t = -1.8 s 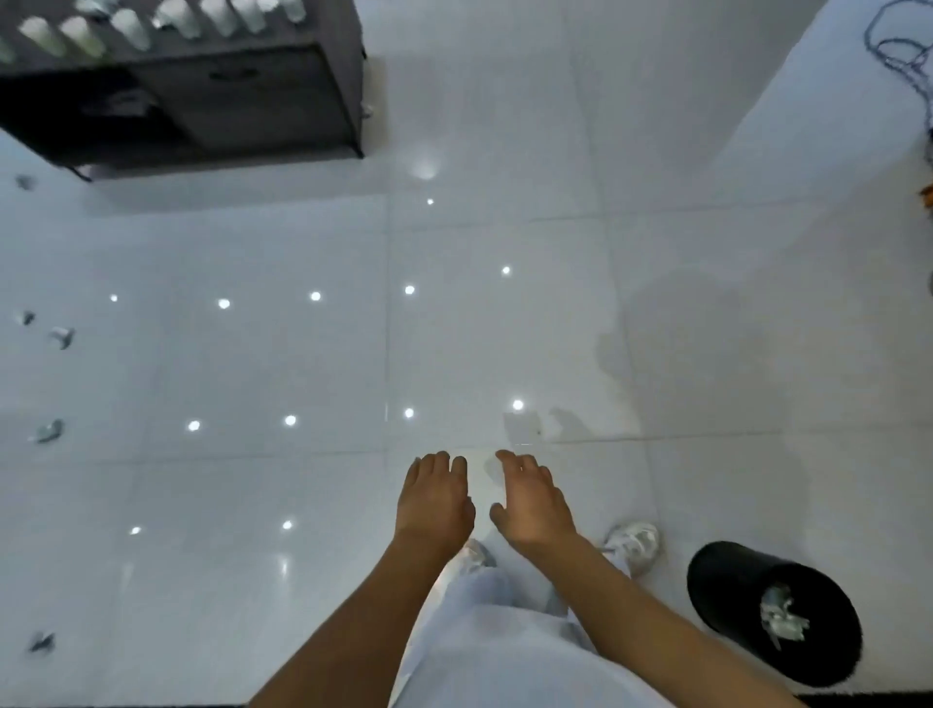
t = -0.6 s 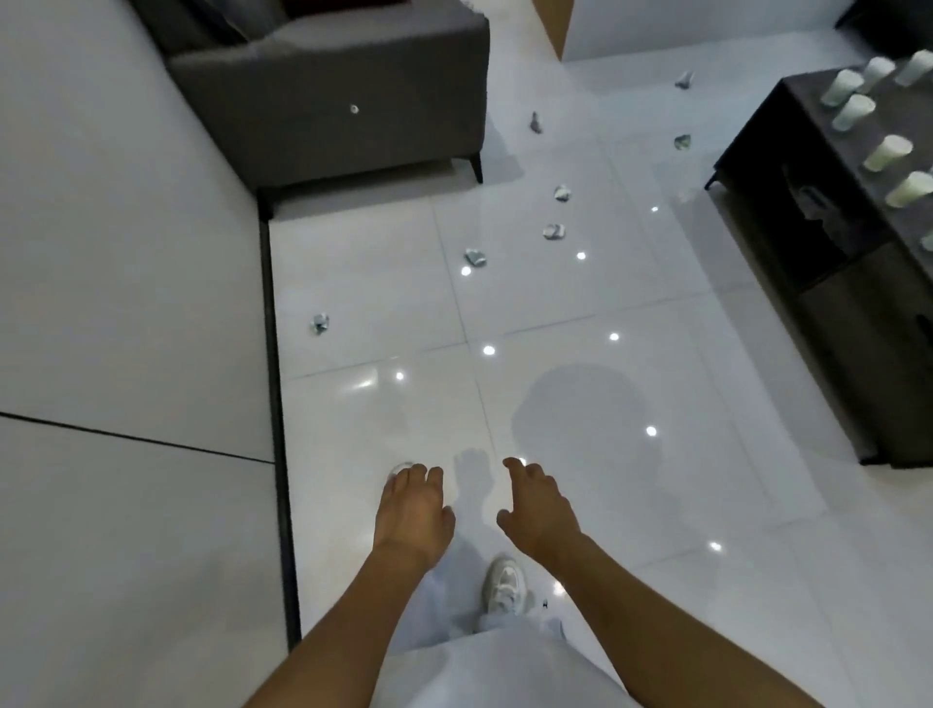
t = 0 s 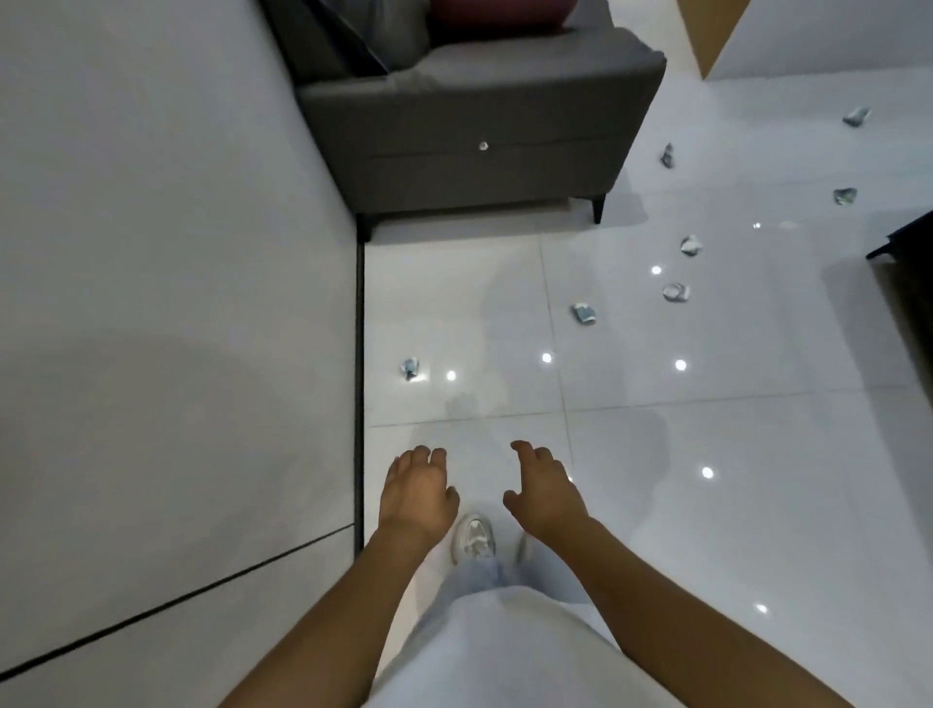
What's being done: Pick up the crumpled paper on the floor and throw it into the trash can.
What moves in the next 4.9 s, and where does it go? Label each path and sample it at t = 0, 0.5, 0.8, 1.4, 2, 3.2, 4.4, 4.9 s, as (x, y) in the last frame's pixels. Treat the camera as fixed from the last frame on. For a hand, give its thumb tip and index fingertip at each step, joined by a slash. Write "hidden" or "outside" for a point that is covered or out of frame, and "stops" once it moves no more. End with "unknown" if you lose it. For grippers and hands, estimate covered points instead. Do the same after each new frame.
crumpled blue and white paper cup: (411, 369) (411, 369) (411, 369) (411, 369) (415, 362) (479, 283) (563, 286) (565, 281)
left hand: (452, 477)/(441, 443) (407, 345)/(396, 331) (397, 319)/(387, 311) (392, 372)/(385, 364) (401, 373)/(395, 359) (480, 283)/(481, 268) (564, 288)/(569, 276) (566, 282)/(571, 272)
right hand: (509, 489)/(514, 441) (468, 337)/(469, 311) (440, 308)/(440, 288) (413, 370)/(418, 353) (407, 366)/(417, 346) (492, 286)/(512, 280) (572, 306)/(585, 296) (580, 302)/(585, 300)

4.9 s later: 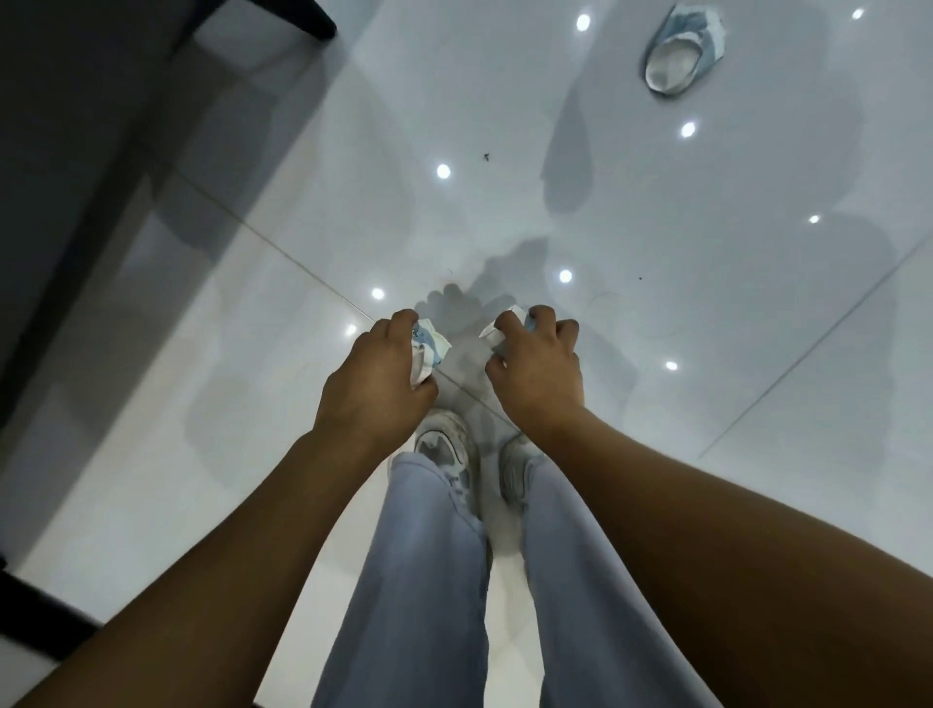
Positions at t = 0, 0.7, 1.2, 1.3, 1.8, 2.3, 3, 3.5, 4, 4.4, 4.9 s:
crumpled blue and white paper cup: (427, 350) hidden hidden hidden hidden hidden hidden outside outside outside outside
crumpled blue and white paper cup: (503, 328) hidden hidden hidden hidden hidden hidden outside outside outside hidden

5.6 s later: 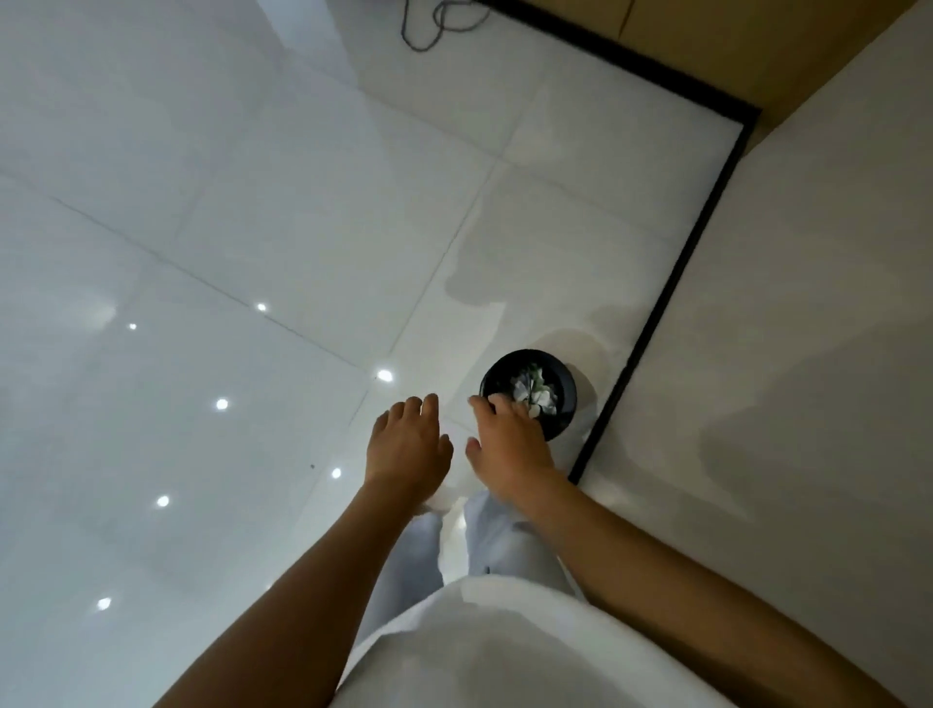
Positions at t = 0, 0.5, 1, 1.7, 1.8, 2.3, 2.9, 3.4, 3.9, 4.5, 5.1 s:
left hand: (449, 426)/(432, 388) (133, 611)/(121, 578) outside outside outside outside outside outside outside outside outside
right hand: (469, 431)/(474, 390) (170, 579)/(164, 532) outside outside outside outside outside outside outside outside outside

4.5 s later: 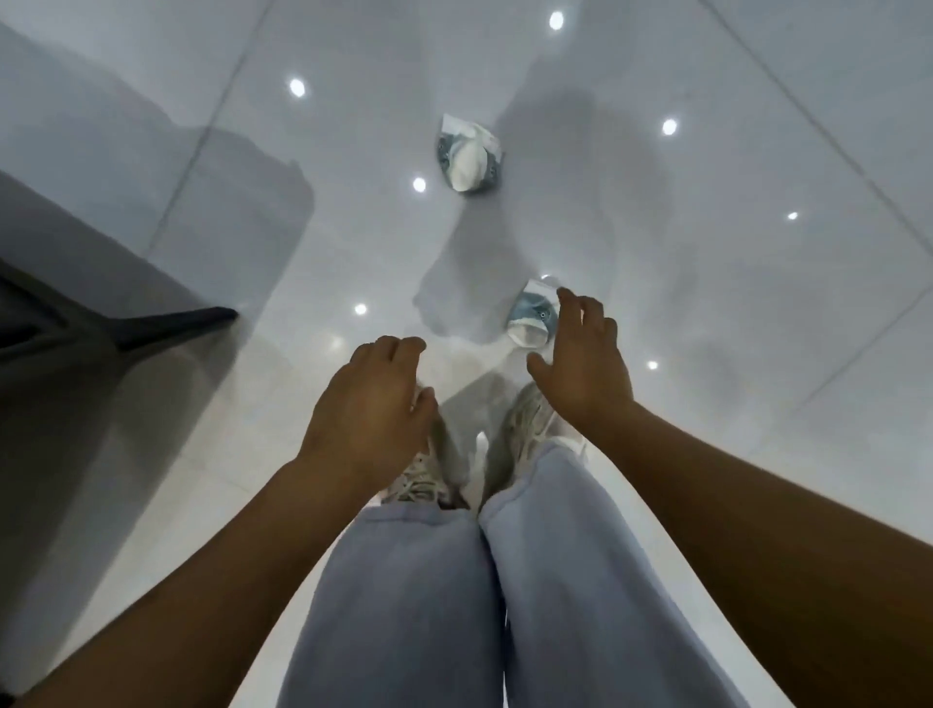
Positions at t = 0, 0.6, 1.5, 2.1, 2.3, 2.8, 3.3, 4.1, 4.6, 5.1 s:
crumpled blue and white paper cup: (534, 315) (505, 330) (352, 344) (119, 98) outside (325, 129) (342, 99) hidden hidden hidden
crumpled blue and white paper cup: (468, 155) (468, 155) (468, 155) (468, 155) (468, 155) (459, 132) (461, 134) hidden hidden hidden
left hand: (429, 382)/(421, 337) (466, 350)/(462, 316) (371, 472)/(327, 169) (187, 170)/outside (240, 52)/outside (351, 159)/(297, 57) (372, 134)/(319, 31) unknown
right hand: (530, 349)/(563, 288) (513, 349)/(518, 304) (271, 369)/(322, 220) (511, 14)/outside (488, 57)/outside (447, 191)/(436, 98) (482, 137)/(459, 101) unknown

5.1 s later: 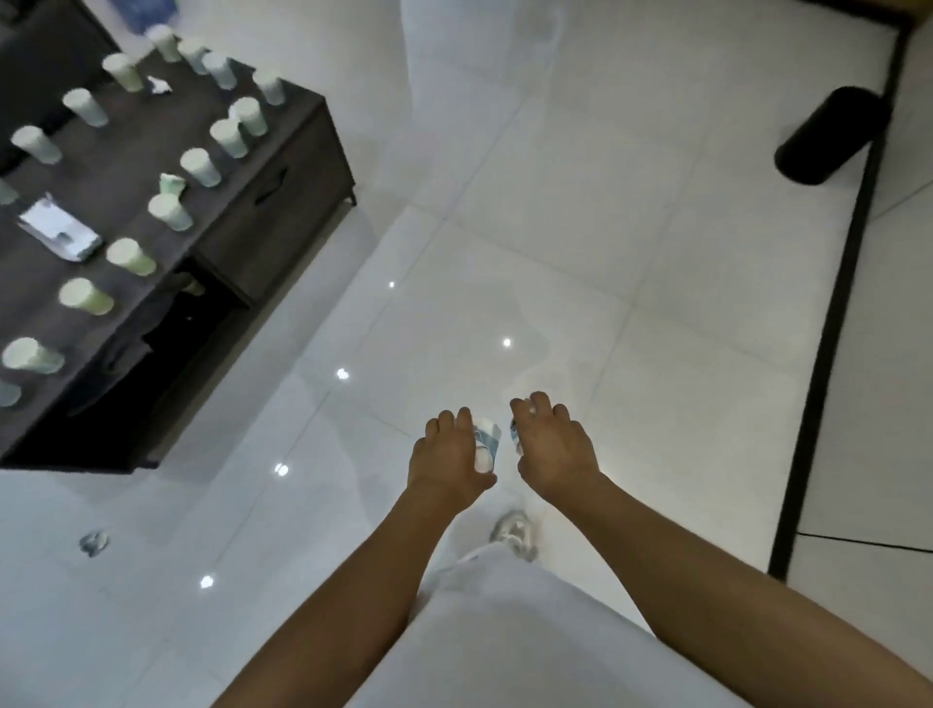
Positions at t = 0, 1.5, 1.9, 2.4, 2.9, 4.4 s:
crumpled blue and white paper cup: (484, 445) (932, 101) outside outside outside hidden
crumpled blue and white paper cup: (518, 431) outside outside outside outside hidden
left hand: (498, 470)/(468, 410) outside/(930, 82) outside outside outside outside
right hand: (532, 452)/(518, 407) outside outside outside outside outside

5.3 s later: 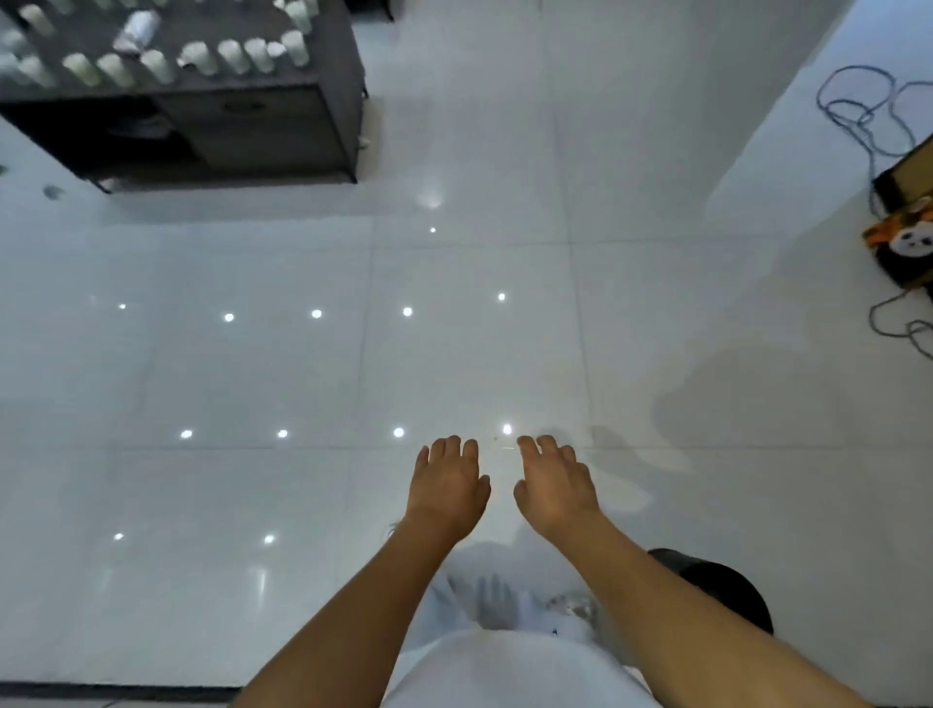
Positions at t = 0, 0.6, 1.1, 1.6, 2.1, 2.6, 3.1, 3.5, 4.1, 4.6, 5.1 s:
left hand: (485, 469)/(471, 437) (169, 432)/(158, 420) (52, 288)/(44, 292) outside outside outside outside outside outside outside outside
right hand: (525, 476)/(521, 435) (207, 412)/(203, 388) (101, 265)/(93, 250) outside outside outside outside outside outside outside outside

